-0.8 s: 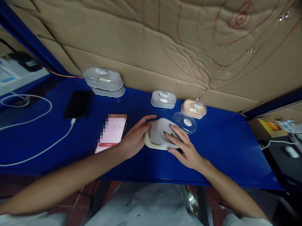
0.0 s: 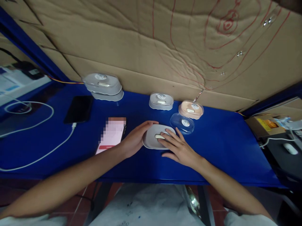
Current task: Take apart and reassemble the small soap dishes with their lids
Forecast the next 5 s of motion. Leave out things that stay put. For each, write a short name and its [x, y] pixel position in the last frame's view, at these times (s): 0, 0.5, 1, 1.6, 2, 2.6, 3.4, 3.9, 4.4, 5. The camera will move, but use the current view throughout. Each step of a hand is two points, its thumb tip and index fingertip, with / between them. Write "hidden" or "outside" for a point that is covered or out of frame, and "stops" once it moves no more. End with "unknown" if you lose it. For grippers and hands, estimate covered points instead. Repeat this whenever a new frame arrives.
gray soap dish shell: [158, 137] [172, 145] [170, 138] [169, 138] [170, 136] [214, 119] [190, 106] stops
clear lid with sticker: [182, 123] [182, 123] [182, 118] [170, 134] [170, 133] [215, 116] [191, 103] stops
gray soap dish shell: [161, 102] [161, 102] [161, 102] [161, 102] [161, 102] [163, 115] [170, 139] [167, 137] [188, 119] [169, 133]
clear lid with sticker: [161, 99] [161, 99] [161, 99] [161, 99] [161, 99] [164, 111] [180, 122] [184, 119] stops
left hand: [154, 123]/[158, 124] [174, 137]/[175, 124] [159, 149]/[165, 126] [161, 148]/[166, 123] [161, 147]/[165, 123] [158, 119]/[163, 110] [160, 151]/[164, 123] [162, 149]/[164, 122] [164, 133]/[157, 120] [164, 141]/[160, 119]
right hand: [164, 153]/[158, 140] [181, 149]/[174, 139] [188, 131]/[185, 120] [175, 151]/[173, 135] [175, 149]/[174, 135] [220, 126]/[222, 116] [181, 134]/[179, 120] [172, 148]/[168, 137] [199, 120]/[188, 125] [179, 139]/[174, 125]

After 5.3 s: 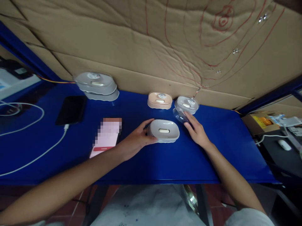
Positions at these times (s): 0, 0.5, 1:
clear lid with sticker: [181, 115] [161, 130] [172, 130]
right hand: [185, 125]/[184, 112] [171, 143]/[168, 127] [173, 143]/[170, 127]

